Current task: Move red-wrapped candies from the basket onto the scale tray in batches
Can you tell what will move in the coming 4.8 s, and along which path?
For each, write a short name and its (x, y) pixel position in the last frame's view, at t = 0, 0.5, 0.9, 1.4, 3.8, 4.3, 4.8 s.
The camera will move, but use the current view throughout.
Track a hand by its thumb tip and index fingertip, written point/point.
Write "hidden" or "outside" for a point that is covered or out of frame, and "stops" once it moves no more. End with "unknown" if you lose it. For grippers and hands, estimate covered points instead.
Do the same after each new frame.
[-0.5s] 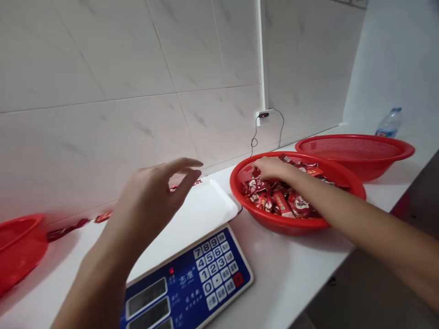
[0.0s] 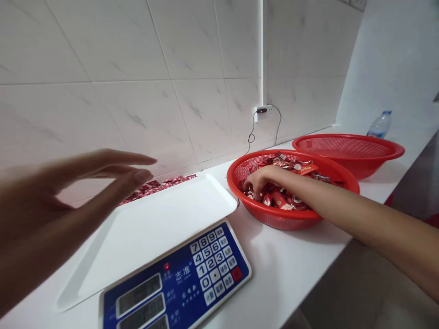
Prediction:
dark red candy with gold print: hidden hidden (208, 176) (171, 193) hidden (170, 209) (170, 209)
square red candy with white motif: hidden (246, 158) (217, 163) (214, 175) hidden (151, 229) (151, 229)
red and white patterned candy: hidden hidden hidden hidden (221, 187) (186, 203) (187, 219)
right hand: (255, 205)/(250, 198) (242, 165)/(247, 165) (209, 166)/(208, 168) (211, 179)/(208, 179) (216, 154)/(225, 173) (273, 202)/(267, 184) unknown

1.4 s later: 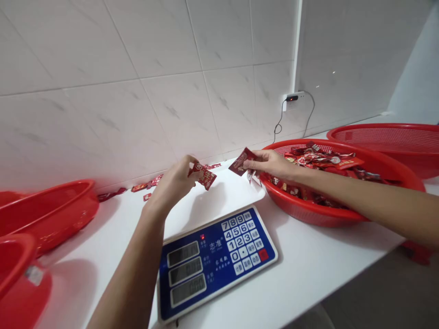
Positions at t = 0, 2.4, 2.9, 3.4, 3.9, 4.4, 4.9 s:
dark red candy with gold print: (203, 175) hidden (207, 187) stops
square red candy with white motif: (241, 162) hidden (188, 204) stops
red and white patterned candy: hidden (256, 170) (218, 184) (218, 199) stops
slim red candy: hidden hidden hidden hidden (228, 170) (228, 179) (228, 179)
left hand: (202, 172)/(201, 168) (252, 172)/(246, 174) (215, 184)/(213, 187) (225, 164)/(219, 160) (223, 166)/(228, 166) (204, 147)/(205, 145) (212, 149)/(212, 146)
right hand: (240, 164)/(238, 164) (257, 135)/(260, 157) (302, 193)/(296, 174) unknown

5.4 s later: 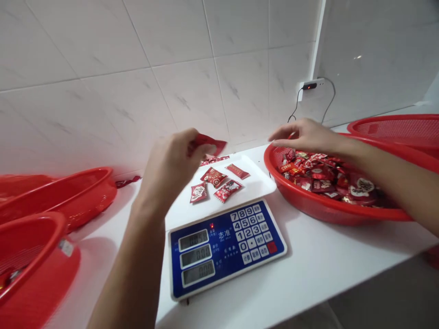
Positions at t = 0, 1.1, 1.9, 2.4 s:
small red candy: (209, 144) (203, 186) (203, 186) (210, 182)
left hand: (212, 149)/(210, 156) (197, 128)/(200, 134) (209, 133)/(211, 139) (232, 191)/(219, 156)
right hand: (274, 147)/(272, 145) (308, 162)/(307, 161) (308, 163)/(309, 162) (308, 165)/(312, 161)

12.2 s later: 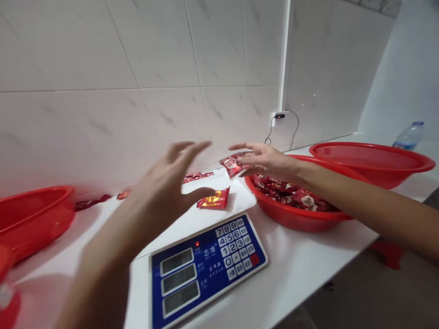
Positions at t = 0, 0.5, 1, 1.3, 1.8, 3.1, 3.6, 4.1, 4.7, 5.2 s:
red candy with white lettering: (233, 164) (179, 191) (193, 198) stops
long maroon candy: hidden hidden hidden (274, 154) (277, 155) (202, 176) (189, 221) stops
red candy with white label: hidden hidden hidden hidden hidden hidden hidden (231, 158) (195, 176) (170, 205)
bunch of dark red candy packets: hidden hidden hidden hidden hidden hidden hidden (242, 164) (222, 185) (230, 171)
left hand: (212, 184)/(215, 151) (186, 193)/(175, 198) (183, 185)/(184, 184) (188, 184)/(190, 179) (192, 185)/(192, 181) (199, 178)/(190, 191) (168, 199)/(161, 203) (196, 218)/(219, 199) (188, 173)/(189, 181) (167, 198)/(163, 206)

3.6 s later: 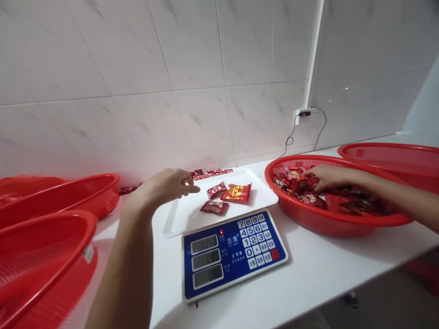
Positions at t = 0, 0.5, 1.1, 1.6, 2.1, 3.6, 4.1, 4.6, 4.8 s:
red candy with white label: hidden (256, 154) (222, 169) (199, 194) (200, 193) (198, 196) hidden hidden hidden
bunch of dark red candy packets: hidden (267, 160) (246, 179) (254, 166) (255, 165) (287, 175) hidden hidden hidden
red candy with white label and black characters: hidden hidden hidden hidden hidden hidden (238, 163) (253, 133) (258, 128)
left hand: (199, 188)/(191, 192) (230, 204)/(249, 190) (216, 166)/(217, 174) (196, 188)/(193, 194) (199, 185)/(199, 187) (190, 200)/(198, 196) (241, 170)/(244, 156) (237, 157)/(234, 142) (234, 164)/(234, 153)
right hand: (318, 189)/(299, 180) (258, 176)/(253, 167) (231, 186)/(228, 178) (240, 168)/(239, 164) (241, 166)/(241, 162) (268, 142)/(268, 140) (241, 172)/(242, 180) (254, 135)/(253, 152) (258, 129)/(257, 147)

